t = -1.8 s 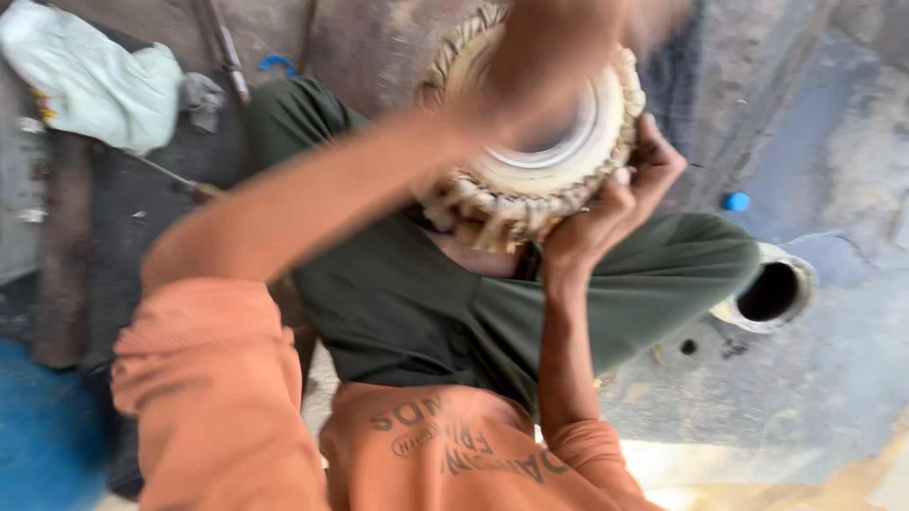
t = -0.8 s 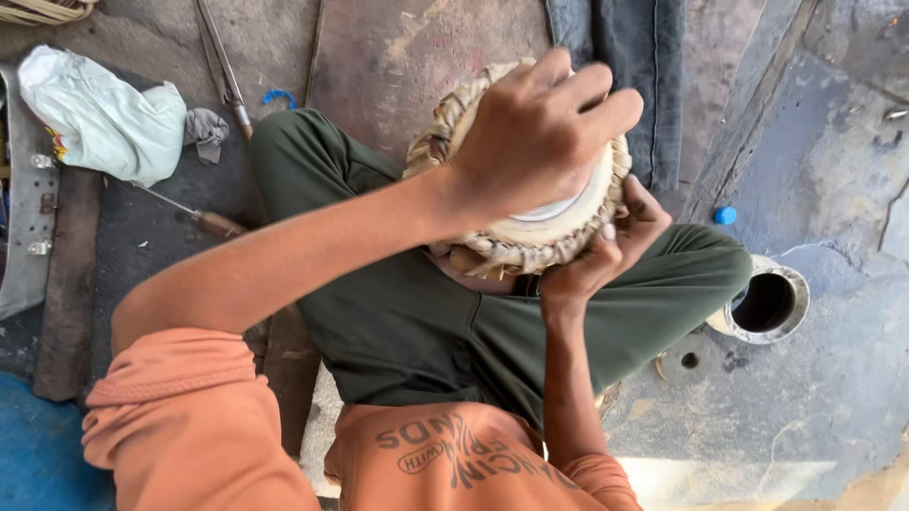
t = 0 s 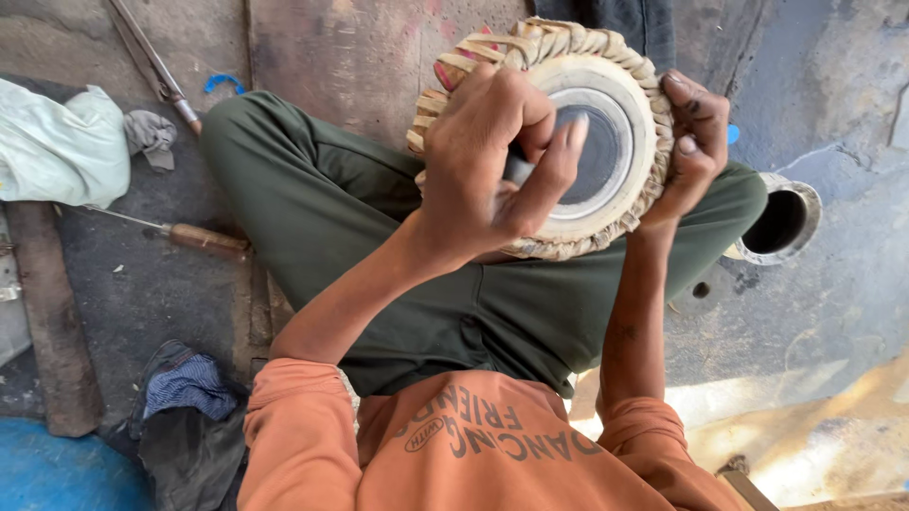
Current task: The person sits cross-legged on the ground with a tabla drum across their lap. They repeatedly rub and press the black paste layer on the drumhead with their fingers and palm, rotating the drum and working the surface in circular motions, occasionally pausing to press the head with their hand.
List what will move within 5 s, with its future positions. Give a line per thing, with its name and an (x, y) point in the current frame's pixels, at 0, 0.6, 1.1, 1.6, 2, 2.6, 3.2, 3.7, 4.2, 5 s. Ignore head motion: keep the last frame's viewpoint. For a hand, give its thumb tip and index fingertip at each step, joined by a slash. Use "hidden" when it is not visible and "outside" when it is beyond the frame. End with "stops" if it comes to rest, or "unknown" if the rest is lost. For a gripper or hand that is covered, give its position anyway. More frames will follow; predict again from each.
tabla drum: (557, 145) (574, 131) (539, 138) (524, 135) (532, 132) (531, 132) (537, 128) (539, 131) (544, 126) (544, 126)
black polishing stone: (517, 162) (572, 153) (610, 148) (587, 142) (643, 105) (634, 103) (721, 84) (782, 70) (687, 223) (680, 203)
left hand: (573, 123)/(539, 140) (502, 58)/(525, 15) (457, 158)/(434, 100) (492, 174)/(435, 92) (519, 185)/(439, 100) (494, 271)/(478, 263) (474, 190)/(432, 115) (473, 192)/(432, 116) (409, 187)/(361, 148) (291, 145)/(245, 133)
right hand: (692, 136)/(679, 84) (516, 160)/(521, 116) (630, 75)/(720, 10) (678, 17)/(654, 10) (816, 8)/(746, 34) (799, 29)/(688, 56) unknown

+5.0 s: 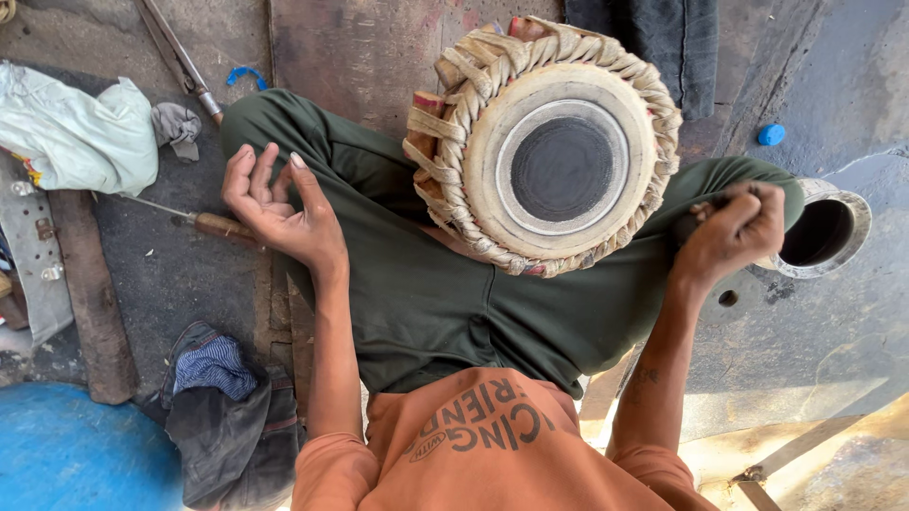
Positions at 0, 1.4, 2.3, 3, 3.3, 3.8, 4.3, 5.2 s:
black polishing stone: (689, 227) hidden hidden (463, 236) (486, 223) (463, 240) (494, 202) (511, 214)
left hand: (298, 163)/(253, 152) (540, 101)/(554, 38) (532, 74)/(549, 34) (524, 73)/(549, 40) (522, 80)/(542, 40) (516, 80)/(534, 42) (509, 78)/(522, 46) (450, 148)/(446, 125)
right hand: (753, 192)/(733, 186) (585, 184)/(567, 127) (610, 233)/(587, 157) (658, 277)/(623, 194) (642, 271)/(609, 190) (642, 253)/(606, 181) (650, 241)/(609, 176) (709, 227)/(653, 170)

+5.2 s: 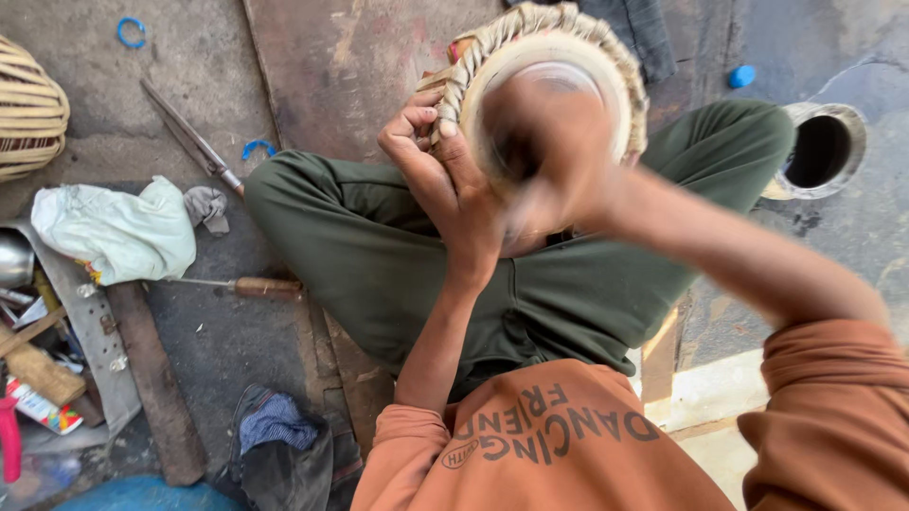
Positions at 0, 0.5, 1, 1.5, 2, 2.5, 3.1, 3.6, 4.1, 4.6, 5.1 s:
tabla drum: (543, 114) (559, 96) (563, 85) (565, 86) (558, 98) (572, 92) (563, 102) (543, 142) (558, 128) (548, 130) (549, 112)
black polishing stone: (517, 153) (551, 131) (559, 145) (551, 106) (580, 91) (606, 77) hidden hidden (540, 136) hidden hidden
left hand: (451, 125)/(444, 108) (483, 120)/(459, 98) (487, 125)/(458, 114) (500, 114)/(479, 101) (500, 124)/(480, 112) (489, 118)/(473, 111) (485, 143)/(469, 138) (559, 182)/(495, 144) (571, 95)/(542, 117) (662, 104)/(673, 93) (689, 146)/(692, 141)
right hand: (687, 98)/(629, 79) (696, 61)/(635, 51) (707, 32)/(648, 26) (718, 11)/(654, 8) (704, 29)/(644, 25) (727, 6)/(665, 8) (733, 10)/(672, 12) (699, 37)/(644, 39) (682, 2)/(631, 14) (640, 17)/(598, 31) (611, 10)/(574, 28)

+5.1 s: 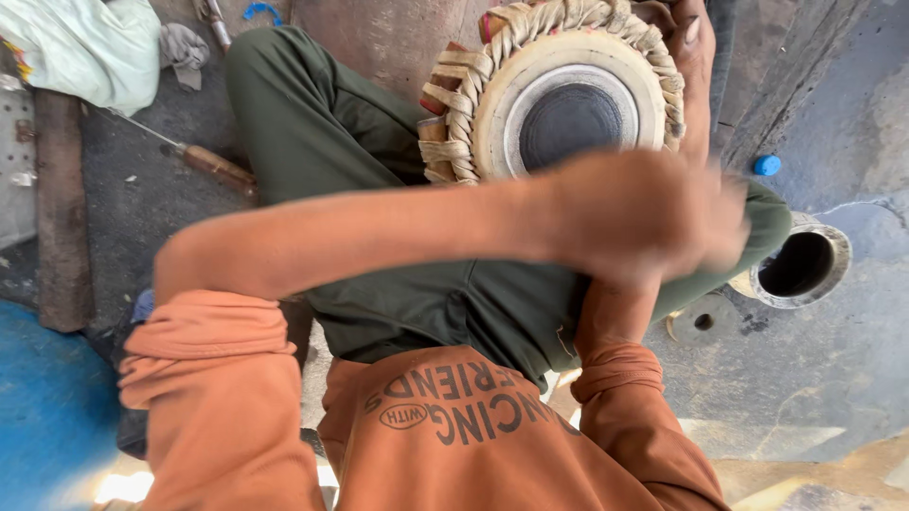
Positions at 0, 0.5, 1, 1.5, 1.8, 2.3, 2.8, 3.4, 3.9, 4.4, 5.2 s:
tabla drum: (560, 111) (548, 121) (549, 121) (544, 111) (541, 107) (546, 123) (544, 117) (548, 119) (548, 110) (551, 108) (553, 117)
left hand: (673, 205)/(678, 201) (696, 172)/(705, 163) (685, 172)/(699, 160) (669, 209)/(687, 199) (684, 211)/(705, 201) (670, 181)/(701, 180) (654, 125)/(705, 134) (656, 133)/(708, 139) (671, 167)/(719, 172) (671, 181)/(714, 182) (642, 131)/(676, 122)
right hand: (664, 30)/(620, 32) (661, 15)/(619, 20) (674, 21)/(633, 24) (677, 34)/(645, 19) (675, 33)/outside (659, 32)/outside (670, 10)/outside (664, 21)/(635, 6) (667, 22)/(644, 3) (639, 48)/(643, 2) (640, 36)/outside

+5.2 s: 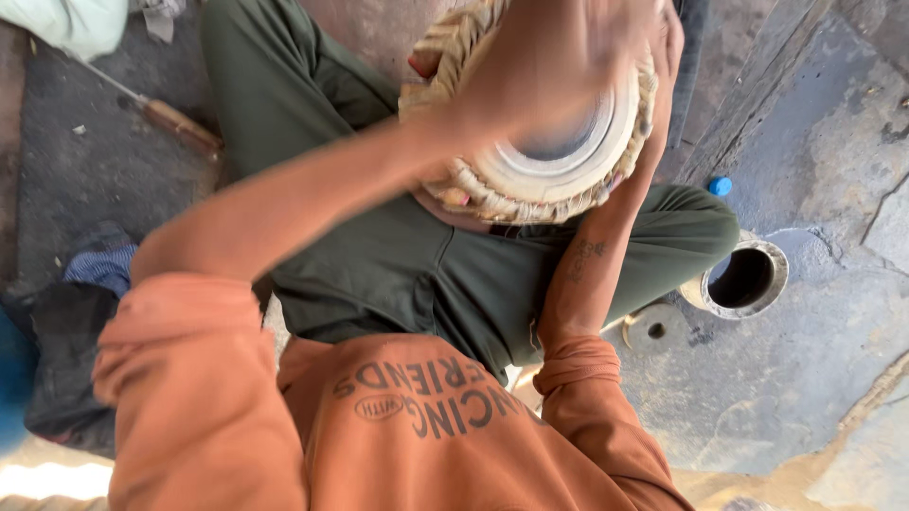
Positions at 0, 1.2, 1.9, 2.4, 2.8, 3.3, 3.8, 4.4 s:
left hand: (621, 108)/(652, 101) (629, 153)/(646, 142) (654, 146)/(667, 138) (667, 154)/(675, 145) (640, 210)/(645, 201) (630, 124)/(629, 118) (637, 124)/(633, 119) (684, 95)/(674, 92)
right hand: (619, 39)/outside (642, 17)/(622, 8) (634, 28)/(619, 16) (639, 22)/(624, 10) (632, 22)/(619, 7) (650, 8)/(616, 16) (662, 9)/outside (664, 14)/(632, 3)

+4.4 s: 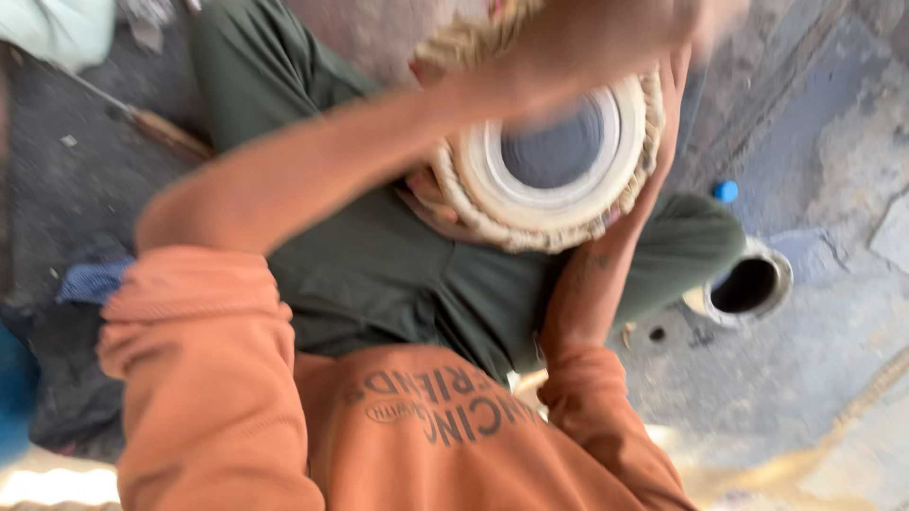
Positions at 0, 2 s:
tabla drum: (540, 128) (527, 141)
left hand: (700, 139)/(688, 134) outside
right hand: (677, 29)/(642, 16) (653, 32)/(618, 34)

